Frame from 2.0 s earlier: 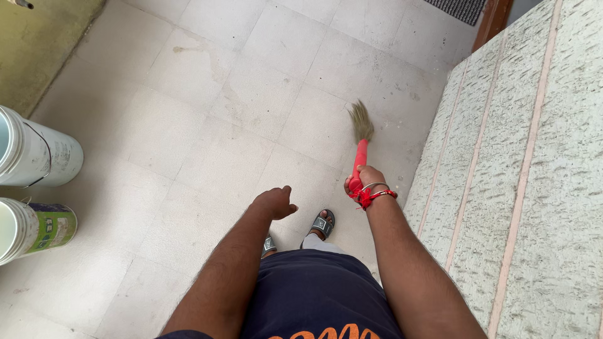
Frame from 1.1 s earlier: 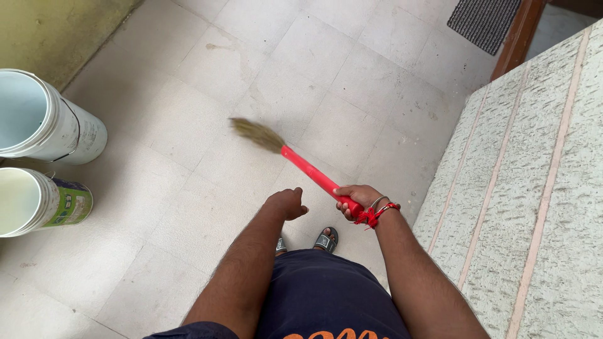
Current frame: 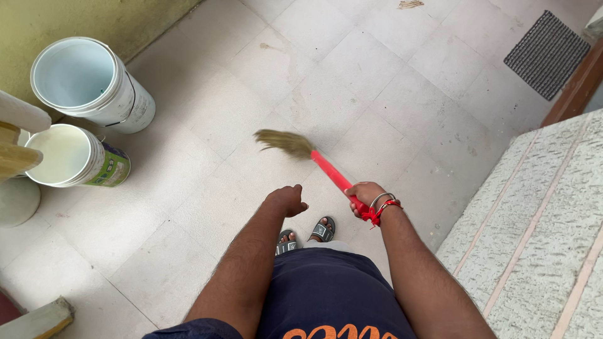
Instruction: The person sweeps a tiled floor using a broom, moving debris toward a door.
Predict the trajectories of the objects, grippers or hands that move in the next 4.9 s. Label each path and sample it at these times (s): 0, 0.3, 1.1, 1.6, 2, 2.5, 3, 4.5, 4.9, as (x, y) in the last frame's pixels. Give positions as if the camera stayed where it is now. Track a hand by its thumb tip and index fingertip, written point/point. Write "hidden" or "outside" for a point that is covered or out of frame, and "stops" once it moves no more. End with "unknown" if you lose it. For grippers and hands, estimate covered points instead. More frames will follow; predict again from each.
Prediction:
grass broom with red handle: (319, 161) (346, 122) (358, 111) (359, 116) (321, 85) (331, 68) (290, 82) (306, 11) (330, 2)
left hand: (305, 207)/(296, 193) (312, 195)/(301, 183) (336, 188)/(324, 176) (321, 175)/(309, 163) (307, 155)/(297, 146) (278, 143)/(269, 134) (283, 133)/(275, 127) (295, 83)/(284, 83) (272, 57)/(263, 55)
right hand: (346, 190)/(347, 195) (359, 164)/(361, 164) (376, 154)/(378, 148) (374, 150)/(377, 153) (344, 132)/(352, 122) (337, 112)/(343, 114) (323, 120)/(331, 110) (339, 54)/(345, 51) (340, 40)/(346, 45)

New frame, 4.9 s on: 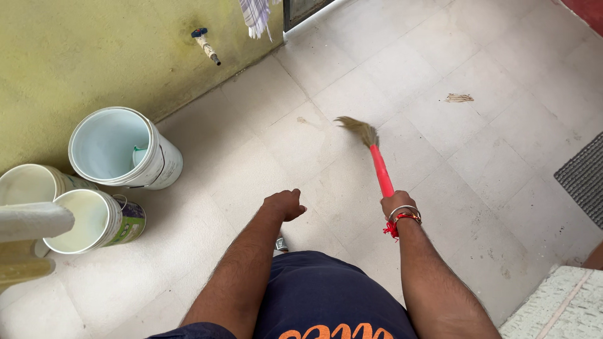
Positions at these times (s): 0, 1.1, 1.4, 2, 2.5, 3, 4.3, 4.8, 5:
grass broom with red handle: (377, 156) (359, 108) (342, 125) (366, 87) (347, 96) (295, 82) (345, 44) (335, 58) (362, 42)
left hand: (304, 209)/(295, 197) (300, 184)/(292, 174) (308, 178)/(300, 168) (326, 168)/(316, 162) (297, 143)/(288, 138) (288, 133)/(281, 129) (286, 101)/(280, 100) (311, 95)/(303, 93) (315, 98)/(305, 97)
right hand: (382, 201)/(387, 204) (365, 161)/(372, 163) (367, 170)/(374, 174) (380, 140)/(385, 144) (363, 134)/(372, 135) (331, 122)/(337, 120) (353, 87)/(363, 92) (369, 91)/(374, 93) (376, 80)/(385, 84)

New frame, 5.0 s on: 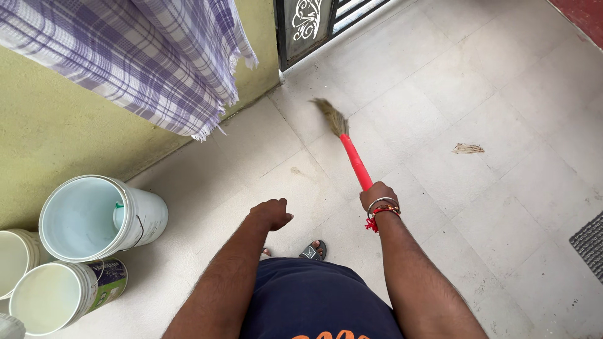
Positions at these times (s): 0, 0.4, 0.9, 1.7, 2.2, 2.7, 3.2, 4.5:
grass broom with red handle: (349, 146) (318, 147) (343, 103) (339, 100) (382, 138) (351, 186) (390, 198) (340, 257)
left hand: (291, 216)/(281, 207) (306, 204)/(299, 195) (287, 169)/(279, 161) (282, 154)/(277, 147) (305, 168)/(300, 159) (325, 209)/(322, 198) (325, 231)/(322, 220) (265, 247)/(267, 234)
right hand: (362, 194)/(373, 196) (351, 194)/(360, 193) (348, 153)/(359, 157) (343, 150)/(353, 157) (379, 186)/(387, 191) (376, 247)/(388, 252) (389, 266)/(399, 279) (330, 267)/(325, 271)

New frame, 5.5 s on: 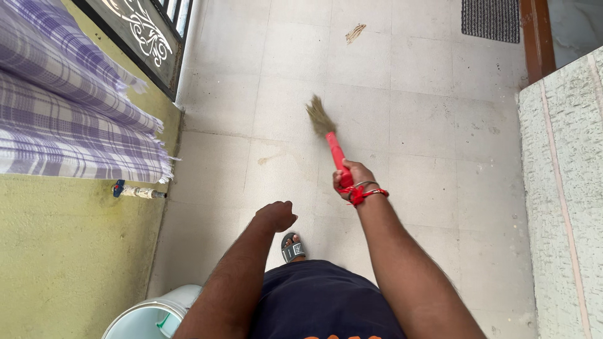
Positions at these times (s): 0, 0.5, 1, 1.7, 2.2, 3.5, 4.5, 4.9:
grass broom with red handle: (334, 146) (413, 175) (406, 154) (449, 170) (457, 130) (491, 143) (521, 111) (558, 88)
left hand: (294, 217)/(286, 211) (316, 218)/(307, 215) (331, 209)/(322, 201) (375, 185)/(364, 177) (383, 168)/(373, 162) (400, 119)/(391, 115) (450, 111)/(435, 111) (472, 95)/(462, 91)
right hand: (343, 159)/(340, 167) (395, 191)/(395, 197) (398, 184)/(397, 192) (430, 184)/(430, 189) (433, 155)/(430, 161) (469, 151)/(467, 156) (502, 131)/(497, 139) (539, 117)/(531, 125)

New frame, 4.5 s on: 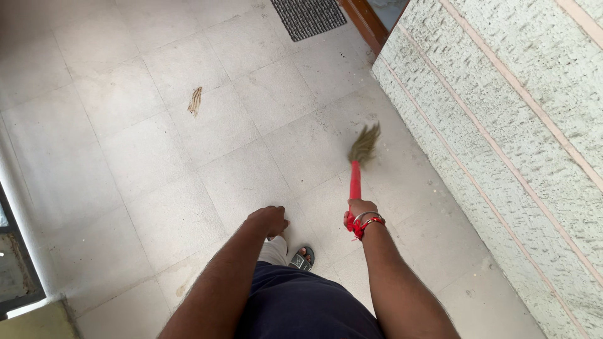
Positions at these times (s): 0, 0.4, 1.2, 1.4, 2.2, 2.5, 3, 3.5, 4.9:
grass broom with red handle: (355, 169) (373, 133) (371, 105) (387, 127) (395, 80) (362, 63) (374, 37) (366, 16) (336, 17)
left hand: (287, 222)/(278, 221) (301, 187)/(294, 179) (299, 158)/(292, 155) (295, 150)/(288, 145) (338, 115)/(328, 115) (327, 107)/(318, 108) (314, 71)/(306, 72) (299, 65)/(292, 67) (312, 67)/(301, 73)
right hand: (350, 200)/(351, 207) (372, 170)/(371, 179) (369, 143)/(368, 152) (377, 148)/(378, 157) (389, 106)/(390, 113) (373, 94)/(375, 100) (370, 64)/(372, 71) (366, 45)/(367, 53) (342, 36)/(345, 41)

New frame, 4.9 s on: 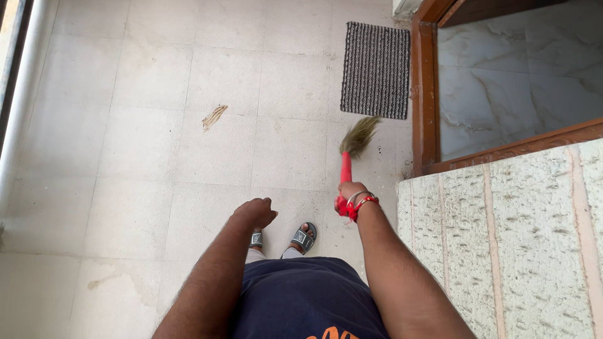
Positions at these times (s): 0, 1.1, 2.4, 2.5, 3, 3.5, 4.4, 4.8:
grass broom with red handle: (346, 161) (238, 183) (235, 235) (235, 218) (143, 252) (147, 241) (134, 215) (79, 248)
left hand: (274, 213)/(267, 206) (234, 254)/(227, 248) (219, 282)/(213, 275) (217, 285)/(210, 279) (201, 299)/(196, 292) (169, 323)/(168, 320) (176, 294)/(174, 294) (178, 286)/(177, 288)
right hand: (338, 186)/(341, 190) (277, 215)/(280, 213) (285, 250)/(292, 244) (282, 246)/(288, 238) (215, 279)/(220, 251) (200, 259)/(205, 244) (187, 222)/(197, 211) (159, 246)/(170, 230)

